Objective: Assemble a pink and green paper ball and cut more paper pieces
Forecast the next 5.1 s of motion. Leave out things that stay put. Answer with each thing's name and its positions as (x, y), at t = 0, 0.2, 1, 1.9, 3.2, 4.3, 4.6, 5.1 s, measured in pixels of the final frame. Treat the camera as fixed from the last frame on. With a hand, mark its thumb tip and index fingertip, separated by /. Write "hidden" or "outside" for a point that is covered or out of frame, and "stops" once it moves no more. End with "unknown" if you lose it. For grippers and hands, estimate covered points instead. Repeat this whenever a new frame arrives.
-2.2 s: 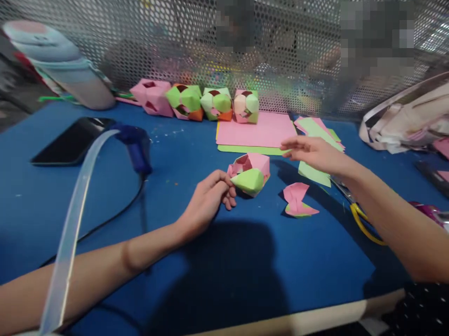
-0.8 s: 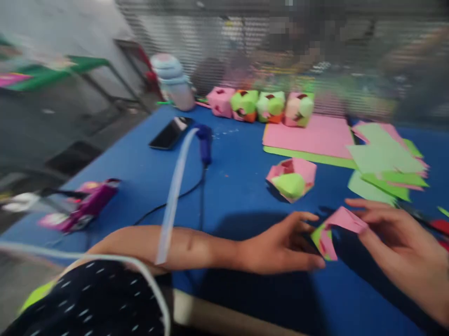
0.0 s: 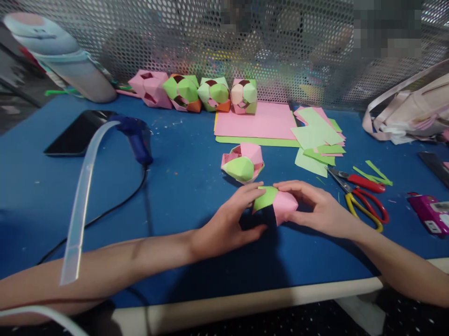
partly assembled pink and green paper ball: (243, 163) (243, 163) (243, 163) (251, 166) (271, 197) (261, 189) (263, 192) (262, 195)
small pink and green folded paper piece: (275, 203) (276, 205) (286, 205) (284, 164) (303, 180) (298, 197) (291, 200) (289, 203)
left hand: (261, 224)/(271, 193) (260, 222)/(273, 196) (265, 239)/(284, 224) (245, 185)/(242, 148) (262, 227)/(281, 181) (259, 219)/(271, 176) (260, 222)/(273, 178) (261, 227)/(274, 181)
right hand: (285, 217)/(278, 192) (289, 220)/(278, 192) (280, 218)/(284, 187) (293, 159)/(282, 145) (323, 184)/(308, 159) (310, 214)/(306, 172) (298, 223)/(298, 177) (296, 229)/(297, 181)

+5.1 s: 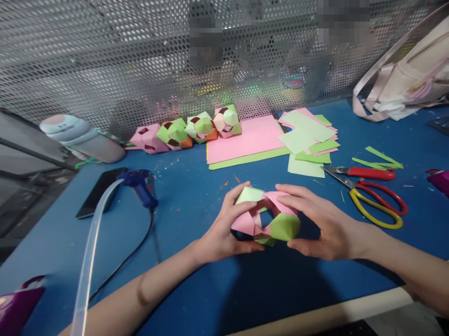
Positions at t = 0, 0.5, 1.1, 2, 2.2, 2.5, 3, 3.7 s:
small pink and green folded paper piece: (283, 218) (279, 218) (278, 215) (274, 211) (274, 213) (273, 214) (274, 211) (263, 197)
left hand: (260, 249)/(257, 203) (261, 250)/(256, 199) (261, 250)/(257, 196) (265, 246)/(252, 189) (265, 247)/(254, 191) (266, 246)/(256, 192) (265, 243)/(256, 191) (252, 224)/(241, 177)
right hand: (292, 248)/(277, 199) (285, 242)/(271, 199) (285, 231)/(269, 194) (277, 233)/(269, 189) (277, 234)/(268, 197) (277, 233)/(266, 198) (273, 230)/(265, 192) (267, 205)/(255, 179)

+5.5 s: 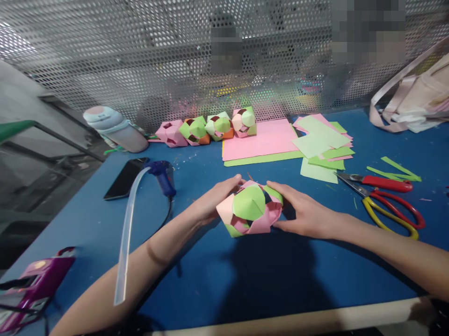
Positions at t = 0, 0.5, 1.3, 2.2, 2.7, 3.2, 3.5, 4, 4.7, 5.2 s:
partly assembled pink and green paper ball: (246, 208) (265, 194) (261, 198) (258, 201) (259, 200) (259, 202) (260, 205) stops
small pink and green folded paper piece: (272, 204) (284, 198) (276, 207) (272, 204) (280, 202) (278, 203) (277, 206) (280, 210) stops
left hand: (243, 174)/(253, 187) (249, 190)/(253, 180) (262, 202)/(243, 178) (257, 216)/(250, 175) (257, 224)/(253, 178) (256, 227)/(253, 182) (256, 229)/(256, 186) (256, 229)/(255, 187) (255, 231)/(258, 190) (255, 228)/(256, 186)
right hand: (276, 225)/(266, 183) (289, 220)/(282, 183) (283, 222)/(276, 194) (278, 233)/(272, 174) (284, 229)/(282, 176) (285, 232)/(279, 178) (284, 238)/(274, 181) (286, 241)/(276, 183) unknown

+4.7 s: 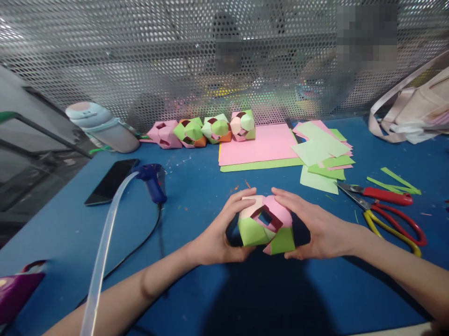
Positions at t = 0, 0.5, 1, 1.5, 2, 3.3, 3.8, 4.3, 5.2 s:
partly assembled pink and green paper ball: (258, 222) (258, 221) (259, 222) (260, 221) (262, 221) (259, 218) (257, 215) (259, 215) (259, 211)
small pink and green folded paper piece: (281, 227) (283, 226) (282, 226) (283, 224) (284, 223) (280, 221) (276, 217) (281, 214) (286, 207)
left hand: (252, 247)/(256, 204) (252, 244)/(254, 200) (254, 245)/(253, 201) (251, 242)/(261, 208) (252, 243)/(265, 222) (266, 227)/(256, 192) (264, 222)/(252, 192) (261, 225)/(254, 193) (261, 228)/(252, 191)

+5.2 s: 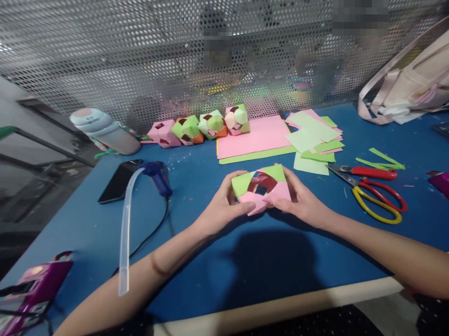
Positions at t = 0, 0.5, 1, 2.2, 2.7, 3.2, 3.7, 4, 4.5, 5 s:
partly assembled pink and green paper ball: (254, 190) (255, 191) (256, 191) (256, 192) (254, 196) (256, 198) (257, 200) stops
small pink and green folded paper piece: (277, 185) (277, 185) (278, 184) (275, 186) (275, 190) (277, 197) (276, 200) (273, 202) stops
left hand: (257, 203)/(248, 175) (256, 205)/(248, 175) (260, 211)/(249, 174) (263, 214)/(251, 173) (260, 209)/(249, 173) (263, 217)/(256, 181) (263, 217)/(255, 180) (260, 213)/(255, 179) (262, 217)/(255, 179) (263, 230)/(250, 177)
right hand: (273, 202)/(274, 163) (273, 201)/(274, 162) (274, 200)/(274, 161) (276, 189)/(274, 164) (276, 195)/(275, 166) (280, 192)/(275, 176) (276, 197)/(266, 181) (274, 202)/(264, 182) (271, 208)/(261, 180) (271, 219)/(269, 180)

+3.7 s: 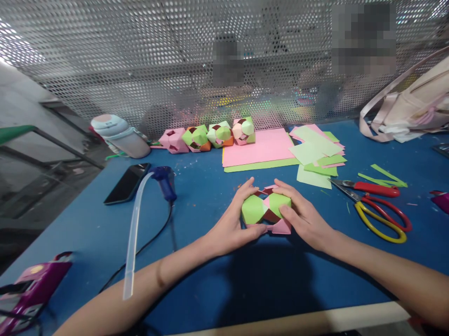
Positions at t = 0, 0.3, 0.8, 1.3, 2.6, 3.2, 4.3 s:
partly assembled pink and green paper ball: (261, 210) (259, 211) (259, 211) (259, 211) (259, 217) (258, 200) (251, 203)
small pink and green folded paper piece: (280, 211) (277, 213) (275, 212) (275, 213) (275, 218) (273, 199) (265, 204)
left hand: (266, 228)/(260, 190) (263, 224)/(260, 189) (266, 228)/(260, 189) (266, 241)/(255, 187) (245, 202)/(244, 186) (245, 193)/(245, 178) (241, 200)/(241, 184)
right hand: (280, 208)/(271, 192) (278, 213)/(269, 193) (274, 219)/(266, 191) (274, 230)/(274, 191) (274, 232)/(272, 195) (270, 214)/(271, 181) (266, 203)/(261, 185)

